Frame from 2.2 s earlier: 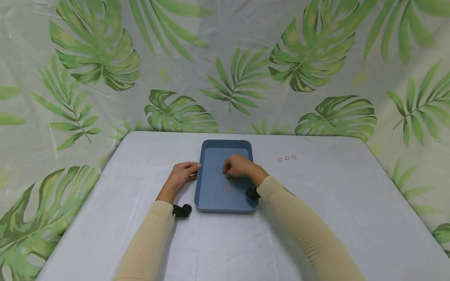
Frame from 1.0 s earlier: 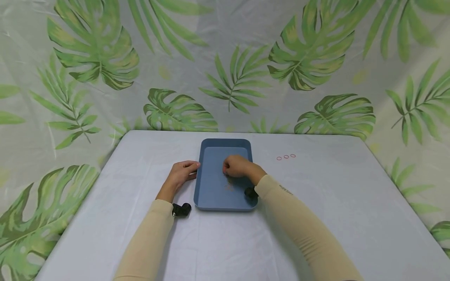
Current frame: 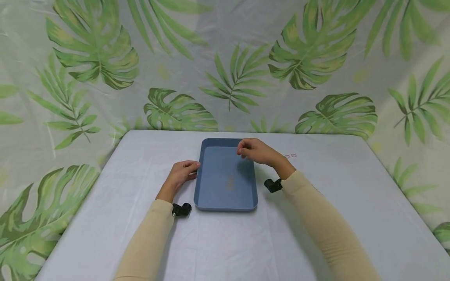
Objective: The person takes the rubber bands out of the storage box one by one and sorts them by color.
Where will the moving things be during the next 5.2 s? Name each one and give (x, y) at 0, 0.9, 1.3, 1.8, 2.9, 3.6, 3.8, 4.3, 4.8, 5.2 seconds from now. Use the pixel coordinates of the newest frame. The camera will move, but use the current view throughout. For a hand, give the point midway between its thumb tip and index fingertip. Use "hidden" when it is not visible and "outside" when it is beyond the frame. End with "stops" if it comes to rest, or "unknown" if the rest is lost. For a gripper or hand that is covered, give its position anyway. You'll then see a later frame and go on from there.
red rubber band: (239, 153) (282, 155) (295, 155) (304, 156) stops
right hand: (241, 151) (285, 153) (297, 152) (305, 151) (306, 156) (305, 155) (305, 155) (306, 154) (293, 148) (276, 148)

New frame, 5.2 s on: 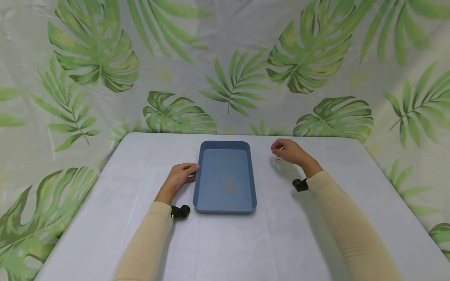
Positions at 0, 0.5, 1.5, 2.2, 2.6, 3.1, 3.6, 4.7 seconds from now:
orange rubber band: (230, 181) (230, 181) (230, 181) (230, 181) (230, 180) (227, 174) (237, 161) (278, 161)
right hand: (274, 150) (251, 157) (235, 171) (232, 177) (233, 179) (230, 172) (239, 161) (279, 158)

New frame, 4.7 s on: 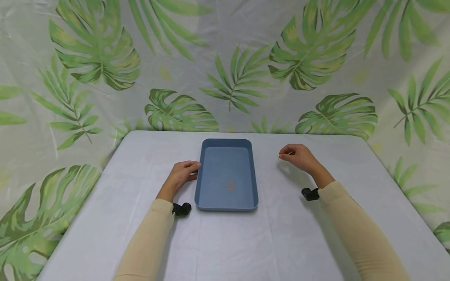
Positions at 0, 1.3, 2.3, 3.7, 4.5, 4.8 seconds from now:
right hand: (281, 156) (284, 164) (277, 159) (234, 178) stops

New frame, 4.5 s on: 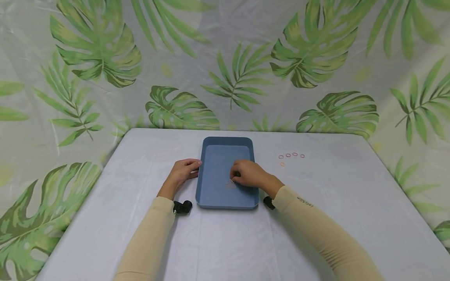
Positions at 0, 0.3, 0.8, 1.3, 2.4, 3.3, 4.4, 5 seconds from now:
orange rubber band: (231, 181) (231, 180) (235, 168) (257, 157) (295, 156) (290, 160) stops
right hand: (235, 179) (234, 177) (238, 166) (258, 154) (297, 153) (293, 157) (293, 160) (282, 151)

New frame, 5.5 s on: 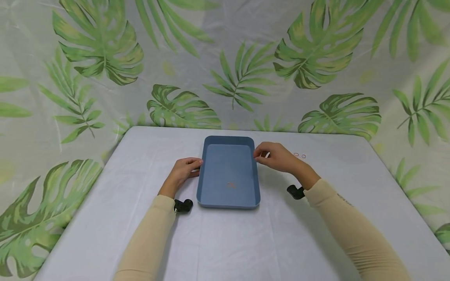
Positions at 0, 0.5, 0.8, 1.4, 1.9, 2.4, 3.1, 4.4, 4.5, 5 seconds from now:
orange rubber band: (233, 185) (233, 185) (233, 185) (233, 185) (234, 185) (235, 185) (242, 172) (278, 155) (283, 154) (295, 157)
right hand: (258, 159) (242, 173) (239, 178) (236, 182) (238, 183) (238, 183) (243, 170) (280, 153) (284, 152) (296, 154)

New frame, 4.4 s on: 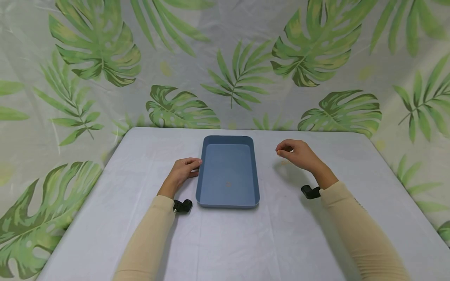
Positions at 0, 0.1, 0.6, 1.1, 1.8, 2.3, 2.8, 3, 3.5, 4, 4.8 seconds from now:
orange rubber band: (278, 154) (283, 152) (295, 156) (305, 159) (303, 162) (302, 162) (299, 162) stops
right hand: (279, 152) (283, 151) (296, 153) (305, 157) (305, 161) (304, 160) (302, 161) (302, 161) (301, 159) (271, 154) (237, 177)

